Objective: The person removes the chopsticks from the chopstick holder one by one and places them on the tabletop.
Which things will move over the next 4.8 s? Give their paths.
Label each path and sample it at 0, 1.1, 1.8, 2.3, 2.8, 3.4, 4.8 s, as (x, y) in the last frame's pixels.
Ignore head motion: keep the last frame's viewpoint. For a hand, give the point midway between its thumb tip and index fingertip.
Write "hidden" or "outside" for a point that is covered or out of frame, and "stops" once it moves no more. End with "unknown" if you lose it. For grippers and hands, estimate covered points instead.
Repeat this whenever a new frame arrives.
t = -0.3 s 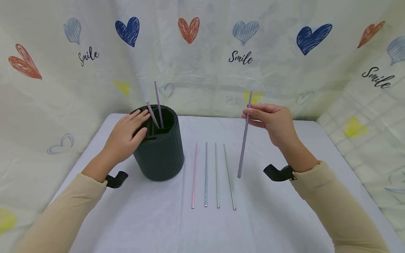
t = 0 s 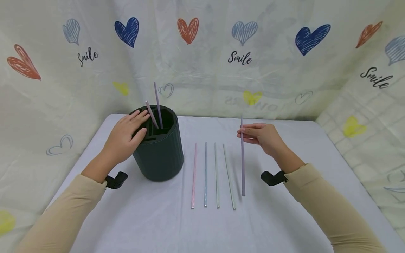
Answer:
purple chopstick: (242, 156) (238, 174) (237, 174) (240, 178) stops
purple chopstick: (159, 112) (159, 112) (159, 112) (159, 112) (159, 112) (159, 112) (172, 82)
right hand: (246, 128) (239, 150) (242, 149) (226, 125) (186, 104) (161, 92) (180, 56)

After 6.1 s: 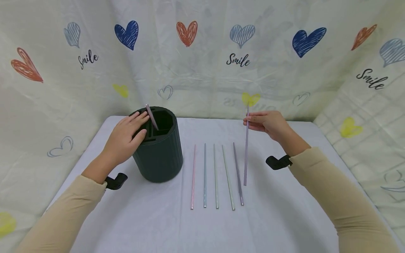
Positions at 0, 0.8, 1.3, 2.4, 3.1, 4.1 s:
purple chopstick: (246, 145) (251, 170) (250, 174) (247, 176) stops
right hand: (252, 116) (251, 143) (250, 149) (194, 113) (161, 110) (160, 99)

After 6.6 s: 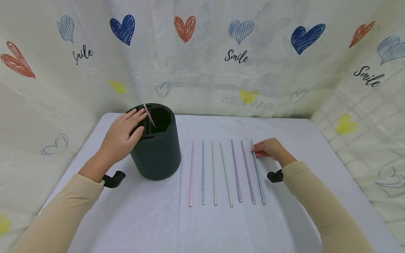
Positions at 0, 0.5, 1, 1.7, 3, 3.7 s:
blue chopstick: (258, 172) (258, 186) stops
pink chopstick: (150, 117) (150, 117) (150, 117) (150, 118) (221, 86) hidden
right hand: (258, 148) (243, 130) (196, 115) (154, 114) (239, 60) unknown

